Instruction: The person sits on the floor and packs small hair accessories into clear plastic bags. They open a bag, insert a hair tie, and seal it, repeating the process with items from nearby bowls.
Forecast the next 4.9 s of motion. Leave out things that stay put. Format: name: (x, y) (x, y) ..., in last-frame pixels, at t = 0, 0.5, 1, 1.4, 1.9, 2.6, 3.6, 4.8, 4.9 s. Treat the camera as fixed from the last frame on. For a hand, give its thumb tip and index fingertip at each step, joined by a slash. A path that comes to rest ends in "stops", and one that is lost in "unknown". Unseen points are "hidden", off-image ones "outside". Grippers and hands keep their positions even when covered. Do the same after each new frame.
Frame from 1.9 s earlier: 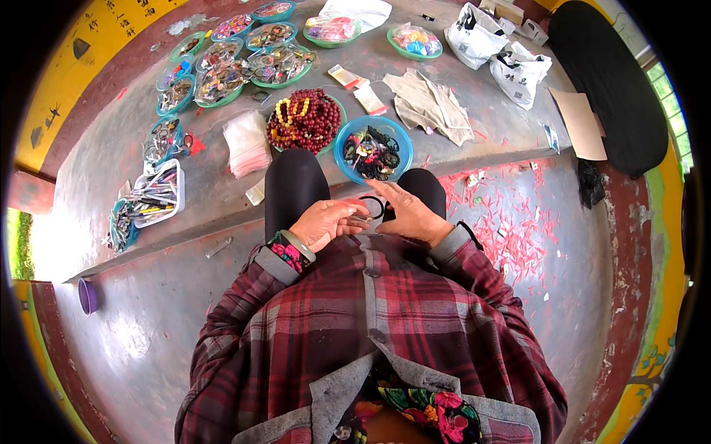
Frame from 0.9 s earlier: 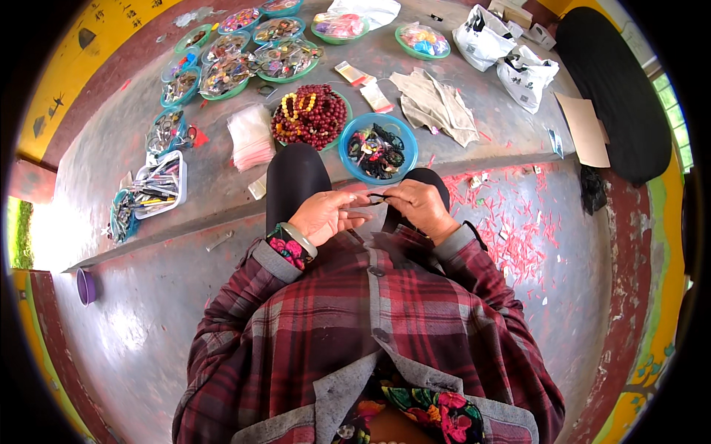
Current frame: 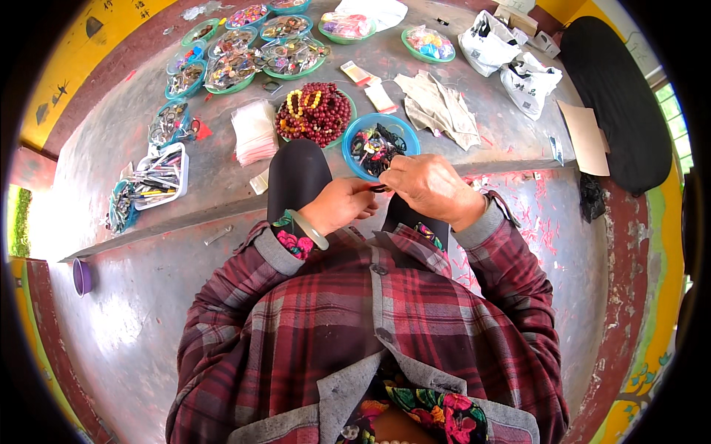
black hair tie with gold bead: (379, 189) (378, 197) (374, 198) (375, 194) (380, 193) (372, 198) (371, 207) stops
left hand: (372, 194)/(380, 192) (376, 195)/(385, 194) (371, 190)/(386, 190) (370, 185)/(385, 188) (370, 188)/(386, 186) (369, 180)/(386, 184) (363, 174)/(385, 171) stops
right hand: (396, 185)/(393, 182) (396, 195)/(395, 192) (391, 192)/(389, 190) (387, 184)/(385, 177) (395, 178)/(384, 169) (388, 183)/(387, 182) (397, 183)/(385, 180) (382, 189)/(377, 178) (383, 187)/(378, 180)

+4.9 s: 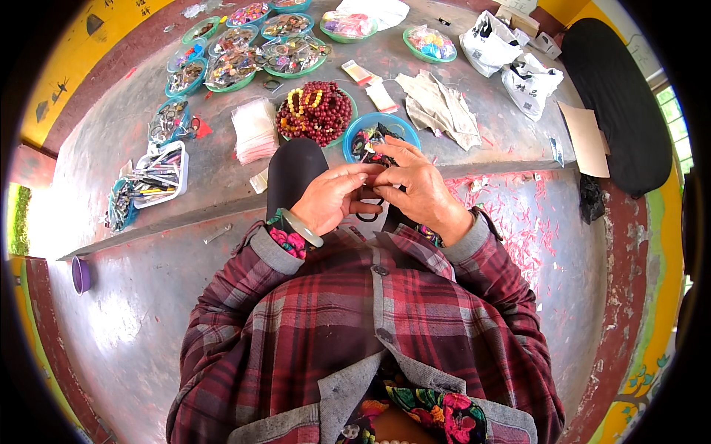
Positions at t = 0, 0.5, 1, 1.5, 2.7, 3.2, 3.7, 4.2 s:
black hair tie with gold bead: (368, 209) (371, 201) (362, 177) (362, 178) (371, 201) (376, 203) (373, 200) (379, 191)
small clear plastic bag: (368, 203) (369, 191) (357, 166) (358, 168) (372, 193) (375, 194) (372, 192) (383, 181)
left hand: (362, 172)/(382, 168) (361, 168)/(375, 168) (338, 149)/(350, 147) (343, 154)/(355, 152) (369, 175)/(379, 178) (370, 179)/(374, 180) (367, 180)/(374, 179) (368, 189)/(371, 187)
right hand: (384, 188)/(379, 180) (383, 174)/(384, 168) (377, 183)/(371, 189) (379, 181)/(373, 181) (386, 180)/(384, 179) (392, 178)/(388, 178) (386, 182)/(383, 180) (402, 173)/(402, 173)

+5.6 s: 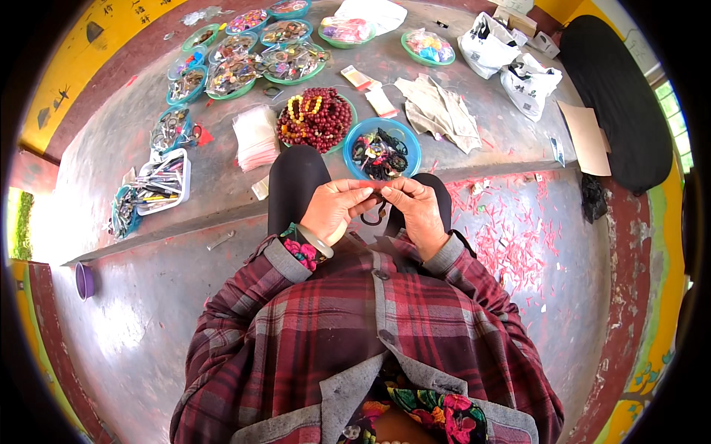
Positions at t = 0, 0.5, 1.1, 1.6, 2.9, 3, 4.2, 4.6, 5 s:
small clear plastic bag: (374, 206) (377, 206) (371, 200) (372, 217) stops
left hand: (365, 188)/(373, 186) (366, 189)/(377, 187) (362, 187)/(372, 184) (373, 196)/(384, 189) stops
right hand: (386, 191)/(384, 191) (395, 184)/(392, 194) (391, 186)/(390, 178) (385, 193)/(383, 187) (381, 200)/(384, 198) (381, 200)/(385, 198) (382, 199)/(383, 197) stops

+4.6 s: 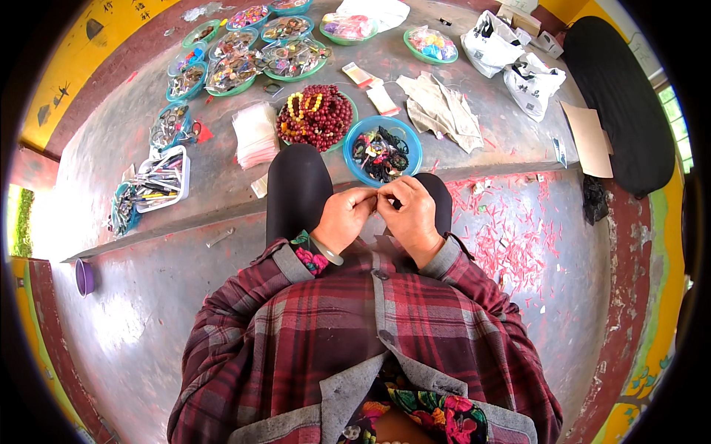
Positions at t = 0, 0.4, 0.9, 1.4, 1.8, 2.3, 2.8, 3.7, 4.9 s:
black hair tie with gold bead: hidden (373, 208) (369, 206) (366, 205) (367, 205) (368, 208) (368, 209) (368, 208) (383, 218)
small clear plastic bag: (374, 223) (375, 220) (373, 211) (364, 207) (365, 204) (366, 206) (366, 207) (366, 206) (383, 216)
red adhesive backing strip: hidden hidden (381, 193) (449, 197) hidden hidden hidden hidden hidden
left hand: (374, 200)/(379, 194) (371, 199)/(376, 196) (363, 194)/(370, 193) (356, 189)/(365, 189) (356, 188)/(365, 189) (357, 190)/(366, 189) (357, 192)/(366, 191) (357, 190)/(367, 191) (373, 197)/(384, 195)
right hand: (384, 197)/(385, 194) (386, 195)/(386, 194) (393, 190)/(392, 188) (463, 198)/(462, 195) (491, 236)/(490, 234) (483, 249)/(484, 246) (504, 248)/(495, 247) (503, 241)/(497, 241) (396, 202)/(393, 200)

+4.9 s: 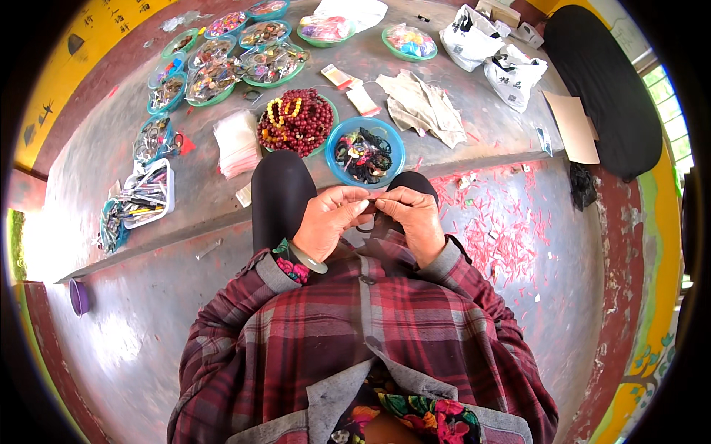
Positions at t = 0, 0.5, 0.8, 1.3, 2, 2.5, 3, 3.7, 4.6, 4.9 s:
left hand: (357, 200)/(368, 198) (360, 201)/(370, 200) (356, 200)/(371, 198) (354, 195)/(371, 196) (355, 196)/(365, 193) (361, 198)/(369, 196) (356, 195)/(363, 200) (363, 200)/(369, 203) (359, 199)/(367, 201) (369, 210)/(369, 210)
right hand: (380, 203)/(377, 202) (381, 205)/(374, 195) (383, 205)/(374, 200) (383, 207)/(374, 204) (383, 197)/(377, 187) (381, 200)/(377, 197) (384, 201)/(381, 203) (376, 204)/(377, 206) stops

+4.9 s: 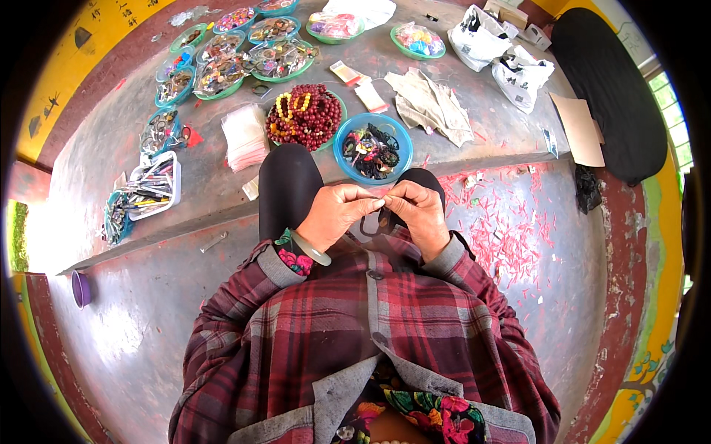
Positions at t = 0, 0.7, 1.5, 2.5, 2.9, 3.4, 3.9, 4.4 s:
black hair tie with gold bead: (373, 220) (379, 209) (380, 217) (379, 213) (378, 214) (379, 213) (379, 211) (380, 206)
left hand: (377, 203)/(377, 204) (366, 198)/(373, 191) stops
right hand: (385, 200)/(385, 200) (393, 193)/(390, 194) (383, 203)/(384, 204) (388, 195)/(385, 196) (389, 194)/(385, 197) (389, 193)/(383, 195) (388, 192)/(382, 194) (396, 187)/(389, 189)

